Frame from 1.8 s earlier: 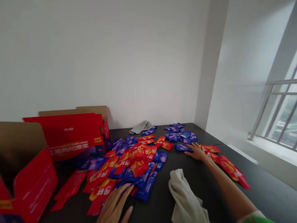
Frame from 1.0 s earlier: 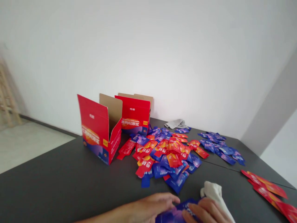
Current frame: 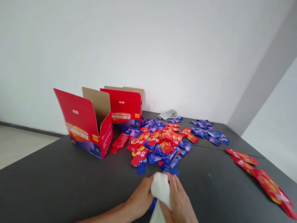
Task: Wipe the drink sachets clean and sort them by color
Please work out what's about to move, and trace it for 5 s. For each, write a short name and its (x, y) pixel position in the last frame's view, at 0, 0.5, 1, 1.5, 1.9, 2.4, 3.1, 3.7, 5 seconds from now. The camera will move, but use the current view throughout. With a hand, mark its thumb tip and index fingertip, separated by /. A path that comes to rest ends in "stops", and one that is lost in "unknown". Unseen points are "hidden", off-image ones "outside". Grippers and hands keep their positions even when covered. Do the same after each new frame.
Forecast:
white wiping cloth: (161, 195) (172, 199) (199, 192) (230, 193) (234, 183) (234, 183) (234, 183) (189, 200) hidden
blue drink sachet: (162, 186) (160, 194) (153, 148) (155, 155) (155, 155) (155, 155) hidden hidden hidden
blue drink sachet: hidden hidden hidden hidden hidden (212, 139) (175, 176) (171, 191) hidden
right hand: (169, 193)/(167, 170) (170, 189)/(169, 177) (193, 171)/(194, 170) (217, 176)/(218, 168) (216, 148)/(218, 144) (212, 142)/(214, 142) (193, 185)/(191, 158) (183, 190)/(180, 172) unknown

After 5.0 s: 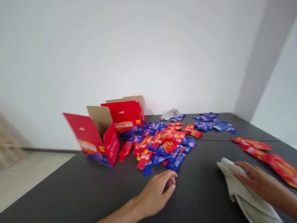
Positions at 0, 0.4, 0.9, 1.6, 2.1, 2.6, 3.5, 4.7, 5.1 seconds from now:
white wiping cloth: hidden (246, 196) (246, 196) (246, 196) (221, 195) (185, 212) (203, 194) (219, 197) (234, 197)
red drink sachet: (283, 169) (279, 164) (223, 175) (180, 191) (180, 192) (176, 195) (180, 185) (161, 139) (161, 140)
left hand: (174, 186)/(178, 180) (180, 185)/(182, 178) (180, 179)/(185, 177) (181, 198)/(182, 179) (179, 196)/(182, 183) (181, 207)/(186, 182) (178, 197)/(176, 194) (158, 145)/(154, 138) (167, 164)/(164, 153)

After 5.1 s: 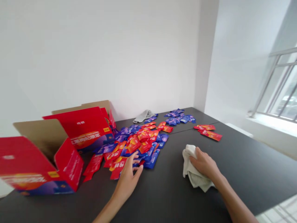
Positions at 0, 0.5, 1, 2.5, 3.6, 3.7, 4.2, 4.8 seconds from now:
white wiping cloth: (195, 170) (214, 167) (214, 167) (170, 180) (185, 170) (177, 192) (176, 182) (192, 174)
red drink sachet: (211, 134) (211, 136) (211, 138) (160, 182) (165, 173) (160, 178) (161, 177) (127, 148)
left hand: (142, 164)/(138, 155) (147, 169)/(147, 160) (149, 171)/(151, 161) (157, 198)/(157, 203) (154, 183)/(155, 187) (157, 187)/(158, 191) (158, 189)/(158, 196) (118, 149)/(111, 141)

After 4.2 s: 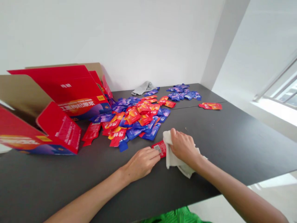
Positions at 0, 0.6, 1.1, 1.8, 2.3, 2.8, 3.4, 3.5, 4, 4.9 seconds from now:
white wiping cloth: (177, 156) (193, 149) (202, 136) (199, 131) (202, 135) (203, 139) (154, 183) (154, 186) (154, 173) (148, 182)
red drink sachet: (160, 149) (125, 119) hidden hidden hidden hidden hidden hidden hidden hidden
blue drink sachet: hidden hidden hidden (177, 95) (178, 99) (157, 159) (149, 183) (149, 189) (153, 182) (146, 194)
left hand: (157, 159)/(157, 165) (113, 119)/(105, 110) (156, 100)/(155, 92) (176, 97)/(174, 94) (178, 105)/(176, 95) (151, 142)/(151, 142) (146, 158)/(149, 158) (148, 159)/(150, 160) (149, 162)/(151, 160) (149, 164)/(152, 162)
right hand: (174, 142)/(173, 139) (183, 134)/(187, 134) (194, 124)/(197, 124) (193, 127)/(194, 124) (193, 126)/(195, 124) (193, 126)/(196, 126) (155, 174)/(148, 164) (158, 178)/(147, 165) (159, 170)/(147, 161) (157, 182)/(147, 175)

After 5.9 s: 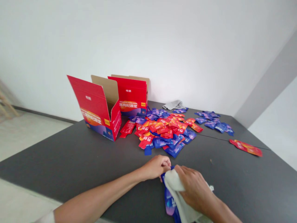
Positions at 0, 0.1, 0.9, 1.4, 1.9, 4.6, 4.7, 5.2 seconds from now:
white wiping cloth: (183, 197) (194, 193) (194, 202) (201, 187) (217, 184) (232, 190) stops
blue drink sachet: (170, 197) (175, 191) (188, 180) (185, 185) (187, 176) (167, 120) stops
red drink sachet: (246, 148) (246, 148) (246, 148) (246, 148) (246, 148) (236, 149) (233, 148) (180, 174)
left hand: (171, 170)/(171, 171) (172, 166)/(171, 167) (180, 202)/(182, 203) (180, 201)/(182, 205) (177, 181)/(181, 184) (166, 166)/(174, 162) (167, 166)/(174, 161) (179, 183)/(179, 174)
right hand: (182, 191)/(174, 179) (189, 178)/(184, 167) (192, 187)/(187, 173) (192, 176)/(190, 168) (211, 165)/(215, 165) (231, 146)/(234, 150) (232, 147)/(233, 149) (192, 174)/(194, 182)

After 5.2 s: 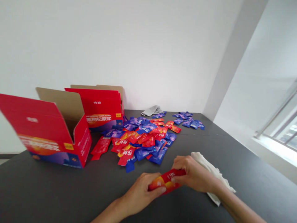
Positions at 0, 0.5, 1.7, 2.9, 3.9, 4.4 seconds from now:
white wiping cloth: (211, 175) (206, 178) (177, 181) (177, 185) (173, 185) (208, 178)
red drink sachet: (166, 181) (161, 173) (164, 186) (162, 190) (160, 193) (154, 161)
left hand: (166, 191)/(166, 181) (163, 189)/(161, 174) (164, 200)/(161, 189) (163, 202)/(163, 190) (163, 204)/(163, 189) (153, 160)/(153, 156)
right hand: (177, 177)/(180, 184) (201, 170)/(207, 161) (177, 179)/(175, 176) (173, 184)/(172, 178) (174, 186)/(173, 177) (202, 168)/(206, 172)

